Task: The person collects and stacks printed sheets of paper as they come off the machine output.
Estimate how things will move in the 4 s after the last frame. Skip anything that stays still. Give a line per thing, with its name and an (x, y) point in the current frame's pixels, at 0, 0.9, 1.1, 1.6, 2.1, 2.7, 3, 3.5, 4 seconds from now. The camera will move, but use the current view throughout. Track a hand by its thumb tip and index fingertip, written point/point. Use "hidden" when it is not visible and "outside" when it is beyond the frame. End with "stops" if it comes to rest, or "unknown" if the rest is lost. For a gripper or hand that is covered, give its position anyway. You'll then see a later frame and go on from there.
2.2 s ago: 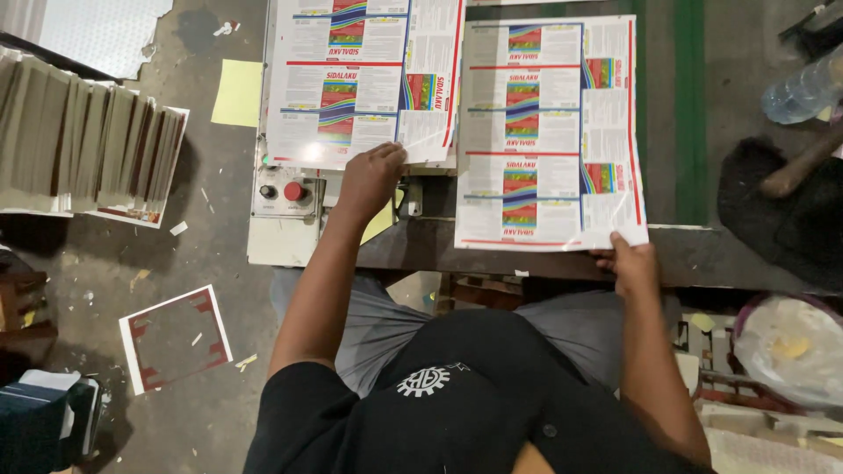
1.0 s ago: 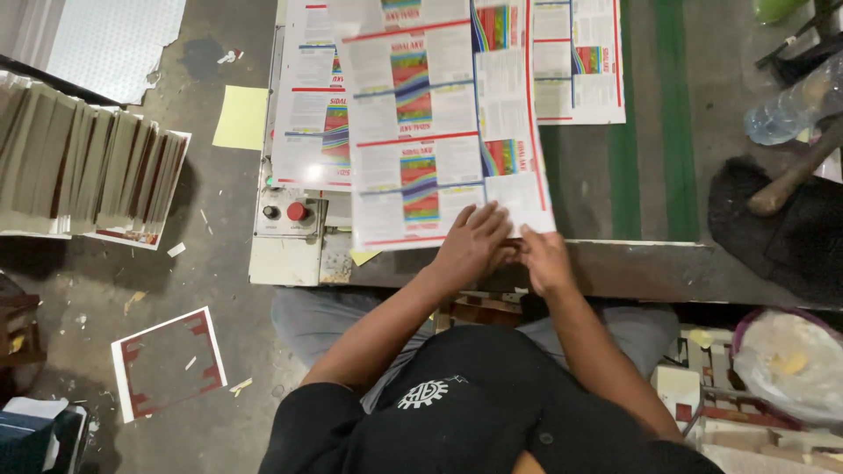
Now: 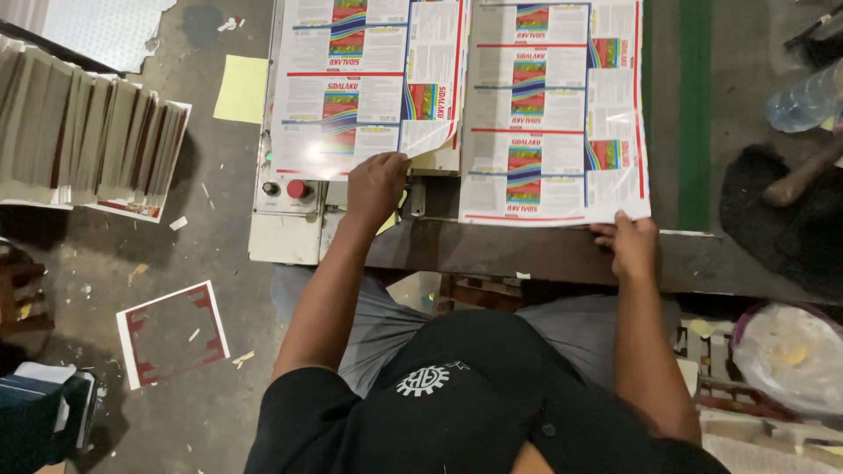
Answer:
printed label sheet: (553, 112) (597, 26) (597, 26) (597, 26) hidden hidden hidden hidden hidden
printed label sheet: (369, 72) (454, 116) (516, 124) (570, 166) (553, 118) (590, 56) (590, 56) (590, 56) hidden
printed label sheet: hidden (320, 69) (320, 69) (364, 76) (372, 82) (422, 101) (454, 127) (562, 151) (556, 143)
printed label sheet: hidden hidden hidden hidden hidden (304, 86) (304, 86) (304, 86) (372, 84)
left hand: (408, 163)/(404, 163) (503, 227)/(499, 207) (441, 178)/(437, 162) (403, 171)/(405, 163) (410, 181)/(397, 175) (472, 208)/(477, 190) (499, 234)/(496, 215) (410, 189)/(405, 157) (407, 179)/(396, 172)
right hand: (619, 211)/(611, 206) (547, 223)/(541, 214) (601, 230)/(599, 223) (631, 276)/(627, 271) (607, 213)/(605, 206) (548, 234)/(546, 221) (537, 229)/(532, 217) (636, 260)/(631, 255) (619, 250)/(616, 244)

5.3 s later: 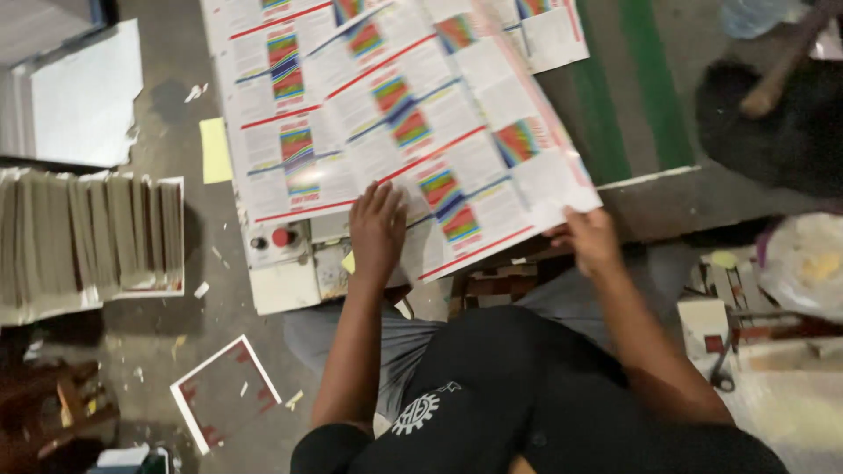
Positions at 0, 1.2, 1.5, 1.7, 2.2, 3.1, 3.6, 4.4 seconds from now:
printed label sheet: (454, 132) (481, 67) (481, 67) (481, 67) (481, 67) hidden hidden hidden
printed label sheet: (283, 112) (317, 92) (335, 100) (385, 133) (499, 121) (506, 98) (484, 43) (484, 43)
printed label sheet: hidden hidden (242, 111) (242, 111) (242, 111) (314, 102) (374, 131) (533, 139)
left hand: (403, 210)/(398, 191) (321, 175)/(320, 169) (415, 203)/(414, 188) (478, 232)/(478, 215) (403, 207)/(382, 180) (364, 188)/(360, 183) (475, 219)/(470, 209) (387, 181)/(354, 152)
right hand: (566, 209)/(558, 204) (599, 181)/(598, 169) (541, 213)/(536, 201) (499, 229)/(490, 220) (608, 202)/(603, 198) (597, 183)/(595, 181) (520, 223)/(512, 210) (647, 223)/(640, 216)

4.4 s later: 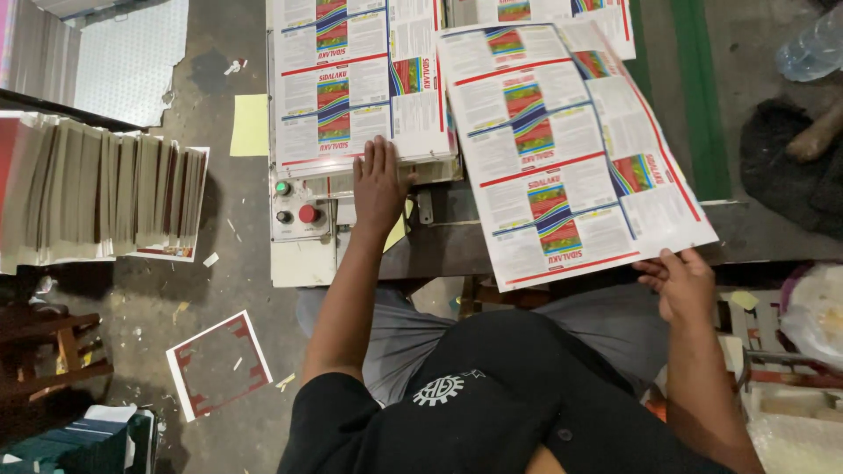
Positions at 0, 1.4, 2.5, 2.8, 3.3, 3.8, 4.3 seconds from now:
printed label sheet: (566, 151) (579, 56) (579, 56) hidden hidden hidden hidden
printed label sheet: (356, 66) (424, 116) (561, 137) (546, 126) (529, 56) stops
printed label sheet: hidden (299, 98) (366, 89) (366, 90) (359, 75) (408, 123) (528, 137)
left hand: (415, 175)/(387, 142) (495, 231)/(498, 209) (399, 166)/(396, 163) (401, 168)/(394, 167) (362, 146)/(360, 147) (507, 225)/(504, 209) (435, 200)/(425, 177)
right hand: (665, 249)/(659, 242) (539, 231)/(535, 214) (652, 252)/(648, 248) (631, 220)/(627, 212) (616, 197)/(624, 183) (528, 220)/(520, 208) (629, 212)/(626, 203)

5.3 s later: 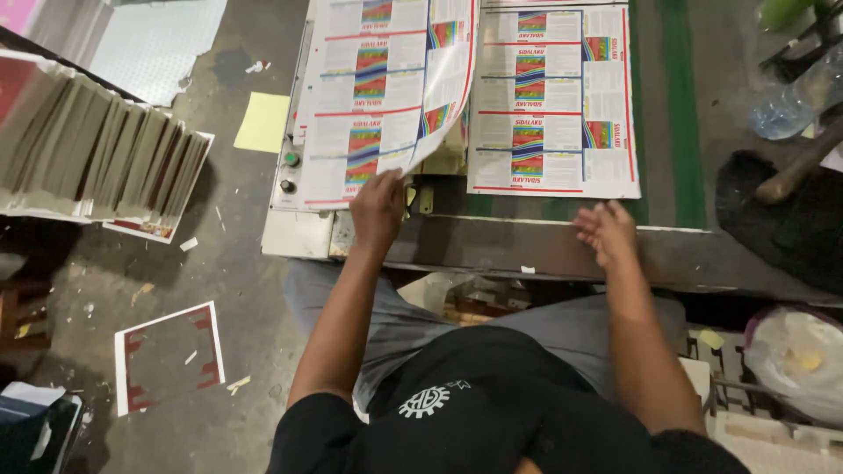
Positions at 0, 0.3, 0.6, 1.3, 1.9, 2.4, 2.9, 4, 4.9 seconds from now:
printed label sheet: (382, 99) (442, 152) (465, 180) (571, 182) (552, 130) (593, 123) (593, 123) hidden hidden
printed label sheet: hidden (352, 118) (352, 118) (352, 118) (382, 107) (439, 173) (480, 213) (565, 186) (533, 114)
left hand: (399, 181)/(398, 172) (483, 237)/(484, 225) (502, 273)/(508, 257) (420, 190)/(411, 154) (397, 154)/(398, 158) (458, 182)/(456, 175) (500, 249)/(498, 239) (457, 310)/(453, 292) (417, 203)/(407, 159)
right hand: (598, 205)/(600, 201) (524, 250)/(519, 236) (527, 252)/(519, 246) (622, 271)/(618, 260) (603, 212)/(596, 206) (533, 227)/(528, 212) (529, 226)/(522, 215) (609, 208)/(605, 194) (569, 181)/(564, 173)

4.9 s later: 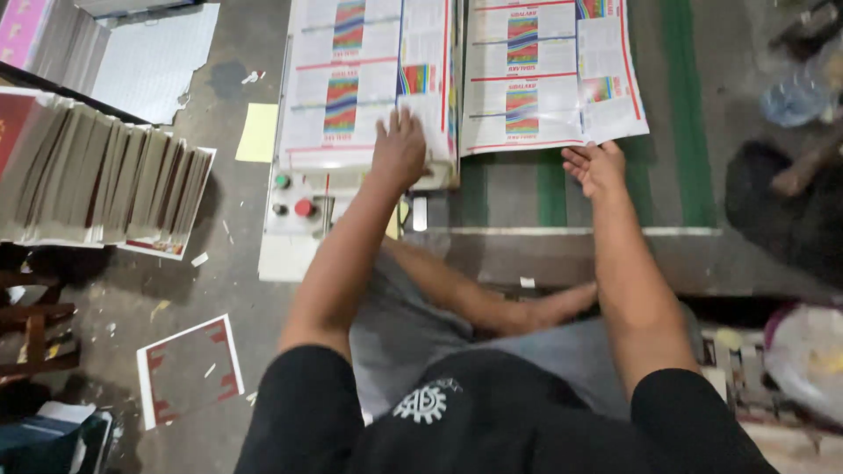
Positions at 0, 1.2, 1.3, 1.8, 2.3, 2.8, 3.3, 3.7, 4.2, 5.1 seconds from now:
printed label sheet: (551, 66) outside outside hidden hidden hidden hidden hidden hidden hidden
printed label sheet: (369, 72) (413, 17) (428, 23) (549, 43) (545, 0) outside outside outside hidden hidden
printed label sheet: hidden (326, 67) (326, 67) (326, 67) (381, 59) (368, 20) (376, 44) (508, 60) (584, 57) outside
printed label sheet: hidden hidden hidden hidden hidden hidden (466, 106) (377, 102) (401, 86) (486, 64)
left hand: (431, 168)/(418, 123) (509, 165)/(508, 159) (525, 177)/(521, 165) (439, 185)/(426, 136) (433, 189)/(424, 169) (420, 125)/(406, 132) (428, 104)/(423, 99) (472, 147)/(462, 120) (428, 189)/(425, 146) (516, 183)/(519, 163)
right hand: (590, 140)/(585, 131) (529, 157)/(497, 160) (541, 160)/(529, 160) (652, 173)/(645, 170) (638, 110)/(630, 111) (584, 190)/(583, 179) (513, 160)/(506, 147) (600, 152)/(600, 141) (651, 148)/(651, 139) (556, 165)/(550, 161)

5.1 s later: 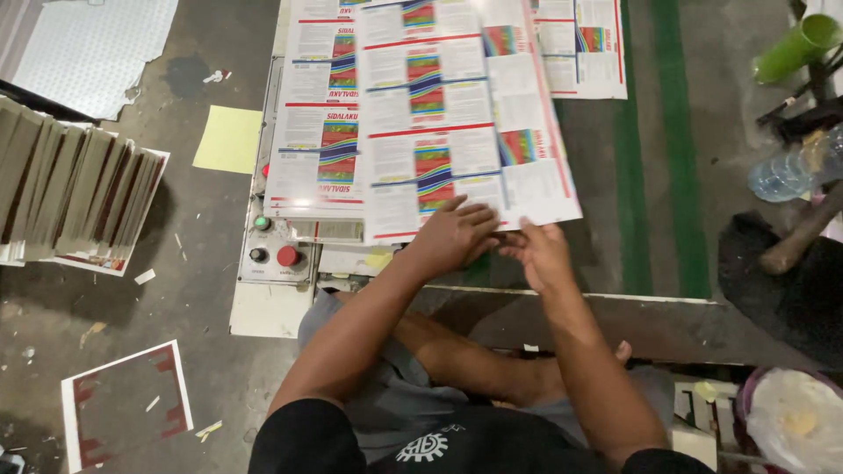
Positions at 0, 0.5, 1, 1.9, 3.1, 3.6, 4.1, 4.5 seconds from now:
printed label sheet: (461, 118) (568, 150) (554, 109) (574, 66) hidden hidden hidden hidden
printed label sheet: (316, 105) (316, 105) (328, 132) (404, 155) (550, 118) (523, 99) stops
printed label sheet: hidden hidden hidden (308, 127) (368, 131) (411, 152) (511, 147) (573, 172)
printed label sheet: hidden hidden hidden hidden hidden (247, 171) (247, 171) (330, 160)
left hand: (487, 239)/(490, 220) (429, 228)/(416, 177) (427, 206)/(407, 210) (485, 240)/(483, 224) (428, 203)/(420, 207) (489, 226)/(484, 225) (451, 216)/(452, 200) (426, 224)/(422, 207)
right hand: (525, 219)/(518, 212) (625, 251)/(623, 241) (605, 197)/(601, 190) (544, 229)/(537, 217) (643, 194)/(636, 192) (499, 258)/(502, 234) (582, 249)/(582, 239) (632, 274)/(632, 270)

